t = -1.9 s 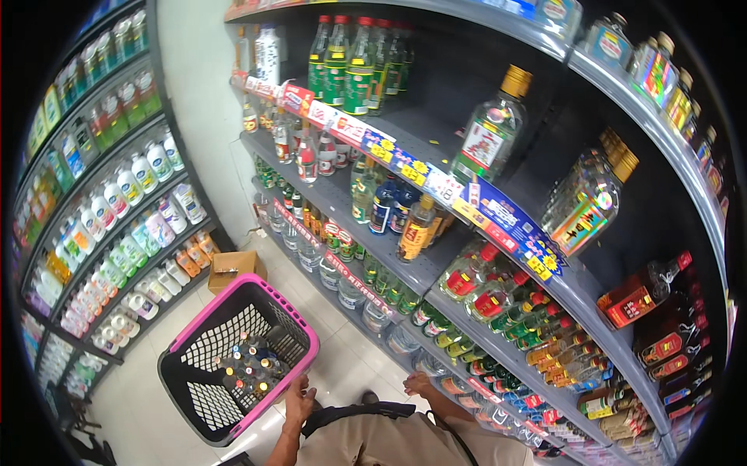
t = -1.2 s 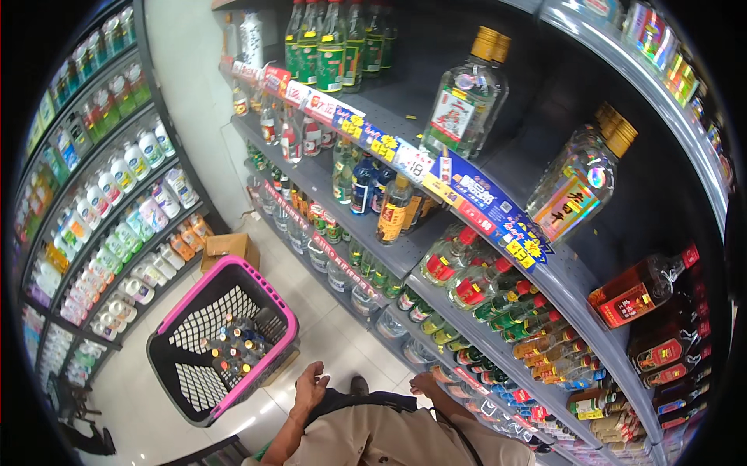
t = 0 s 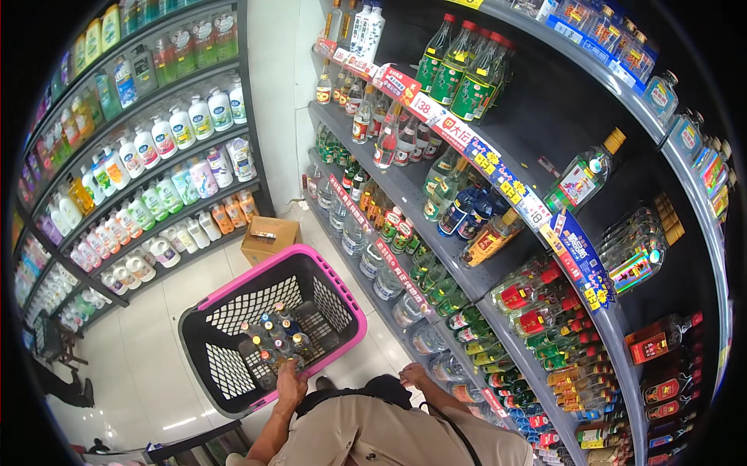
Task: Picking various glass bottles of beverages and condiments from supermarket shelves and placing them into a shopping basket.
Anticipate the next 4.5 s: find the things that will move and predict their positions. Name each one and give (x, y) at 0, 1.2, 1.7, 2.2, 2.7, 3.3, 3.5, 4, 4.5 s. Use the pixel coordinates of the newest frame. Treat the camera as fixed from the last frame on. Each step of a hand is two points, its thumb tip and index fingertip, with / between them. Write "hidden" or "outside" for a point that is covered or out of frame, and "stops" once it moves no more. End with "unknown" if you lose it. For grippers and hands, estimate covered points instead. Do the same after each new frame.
left hand: (307, 375)/(297, 361) (302, 370)/(296, 368) (294, 367)/(294, 370) (288, 358)/(289, 359) (348, 368)/(346, 367) (392, 392)/(387, 393) (392, 395)/(387, 397) (394, 393)/(388, 393) (400, 392)/(394, 393)
right hand: (398, 373)/(400, 371) (400, 374)/(400, 374) (400, 378)/(398, 383) (407, 388)/(408, 389) (546, 382)/(547, 381) (578, 348)/(593, 343) (576, 348)/(588, 344) (582, 350)/(590, 348) (587, 358)/(594, 358)

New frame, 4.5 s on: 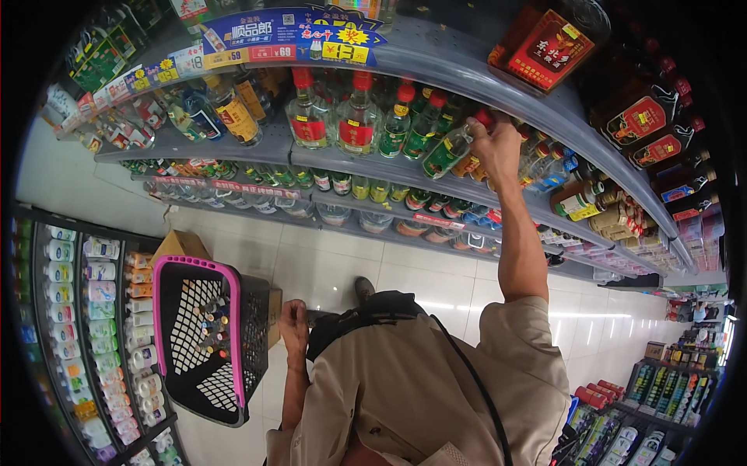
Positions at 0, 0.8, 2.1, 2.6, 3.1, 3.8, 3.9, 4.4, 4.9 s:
clear liquor bottle with green label and red cap: (453, 147) (253, 279) (243, 358) (252, 350) (256, 348) (219, 359) stops
left hand: (302, 304)/(303, 306) (276, 327)/(272, 323) (229, 410)/(225, 410) (234, 417)/(229, 418) unknown
right hand: (471, 121)/(486, 114) (254, 252)/(240, 233) (244, 359)/(238, 356) (252, 349)/(250, 349) (256, 346)/(255, 346) (231, 365)/(228, 359) (236, 352)/(234, 346) (325, 276)/(327, 272) (412, 184)/(413, 177)

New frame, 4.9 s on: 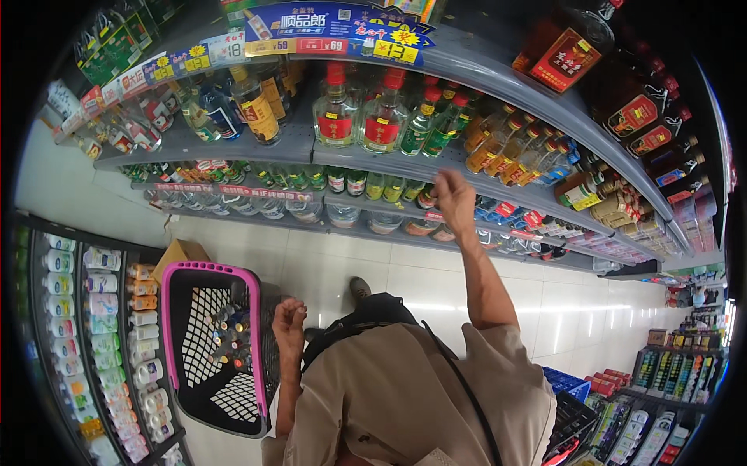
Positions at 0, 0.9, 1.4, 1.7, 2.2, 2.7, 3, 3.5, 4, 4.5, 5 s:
clear liquor bottle with green label and red cap: (419, 123) (419, 123) (413, 127) (414, 123) (418, 120) (422, 143) (369, 185) (209, 339) (240, 343) (257, 335) (265, 328)
left hand: (302, 309)/(296, 301) (290, 320)/(284, 315) (291, 320)/(285, 313) (292, 318)/(286, 311) (297, 311)/(291, 304) (301, 314)/(296, 309) (301, 310)/(296, 305) (296, 353)/(292, 351) (281, 393)/(280, 390) (285, 395)/(285, 392) (294, 389)/(293, 388)
right hand: (438, 179)/(437, 174) (423, 100)/(441, 87) (429, 99)/(447, 86) (430, 95)/(447, 87) (445, 95)/(461, 91) (453, 119)/(469, 108) (424, 139)/(432, 121) (225, 312)/(213, 299) (249, 335)/(242, 327) (267, 327)/(261, 319) (276, 323)/(271, 314)

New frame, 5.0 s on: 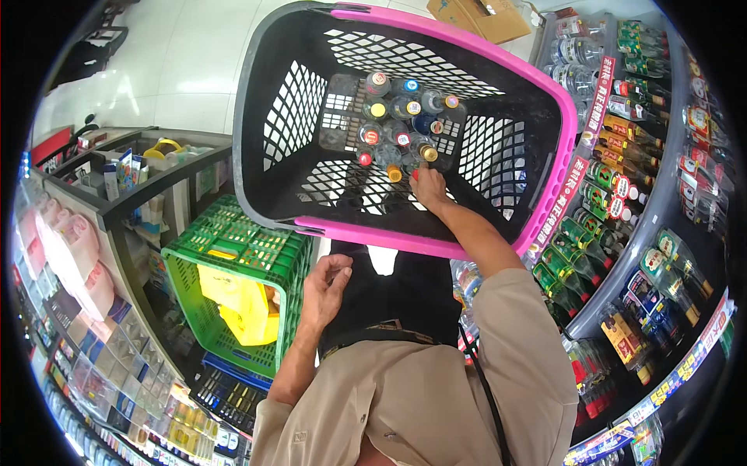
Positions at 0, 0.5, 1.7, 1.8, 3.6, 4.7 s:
left hand: (348, 270)/(348, 263) (346, 270)/(344, 262) (366, 260)/(363, 253) (364, 258)/(362, 250) outside (395, 435)/(381, 428)
right hand: (412, 177)/(423, 170) (408, 178)/(420, 166) (429, 192)/(435, 182) (431, 193)/(437, 183) (433, 210)/(436, 197) (426, 193)/(417, 171)

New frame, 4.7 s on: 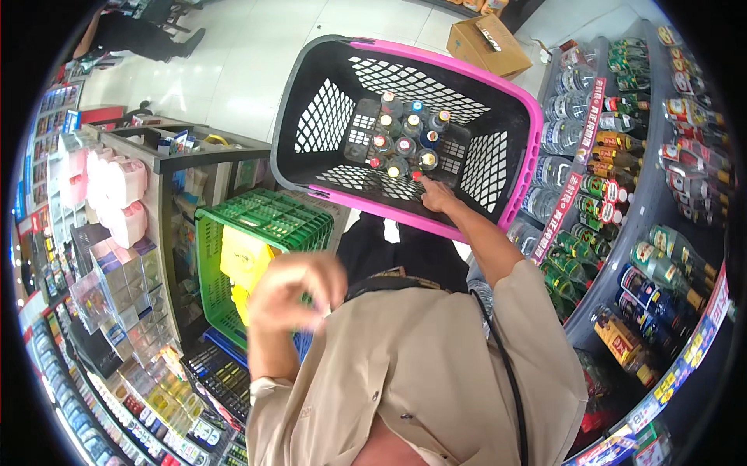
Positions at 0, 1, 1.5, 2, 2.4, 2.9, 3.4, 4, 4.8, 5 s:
clear liquor bottle with green label and red cap: (416, 174) (413, 175) (426, 186) (438, 224) (437, 232) (448, 294) (470, 354) (512, 428) (530, 406) (530, 405)
left hand: (332, 318)/(322, 308) (363, 264)/(360, 264) (368, 230)/(367, 212) (392, 240)/(417, 216) (382, 257)/(413, 221) (399, 283)/(433, 265) (434, 344)/(466, 335) (443, 326)/(458, 317) (435, 296)/(442, 288) (436, 297)/(443, 289)
right hand: (424, 196)/(419, 178) (412, 187)/(414, 183) (465, 178)/(461, 177) (533, 183)/(514, 182) (524, 213)/(516, 199) (443, 319)/(483, 298) (458, 372)/(487, 362) (510, 427)/(514, 440) (526, 405)/(531, 421) (527, 405)/(532, 420)

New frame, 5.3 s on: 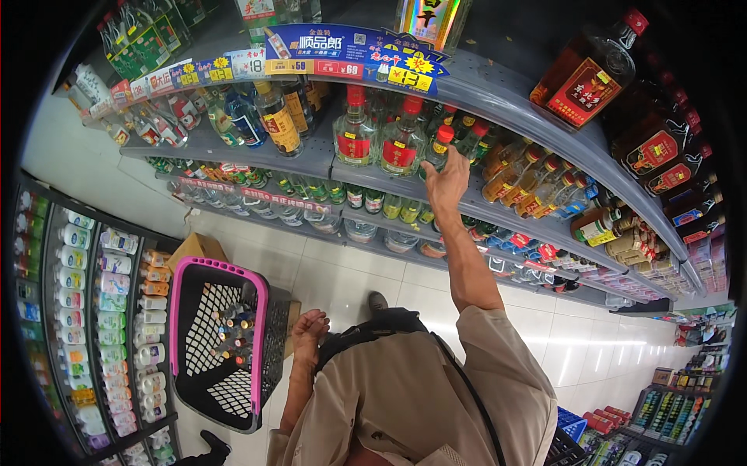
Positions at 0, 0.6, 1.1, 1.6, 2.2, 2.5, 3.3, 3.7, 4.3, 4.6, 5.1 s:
right hand: (428, 165)/(449, 146) (430, 158)/(454, 140) (433, 159)/(458, 137) (449, 177)/(471, 163) (452, 170)/(470, 155) (453, 172)/(469, 158) (341, 296)/(333, 290) (311, 313)/(305, 307) (253, 338)/(248, 333) (257, 359)/(251, 356) (274, 356)/(273, 352)

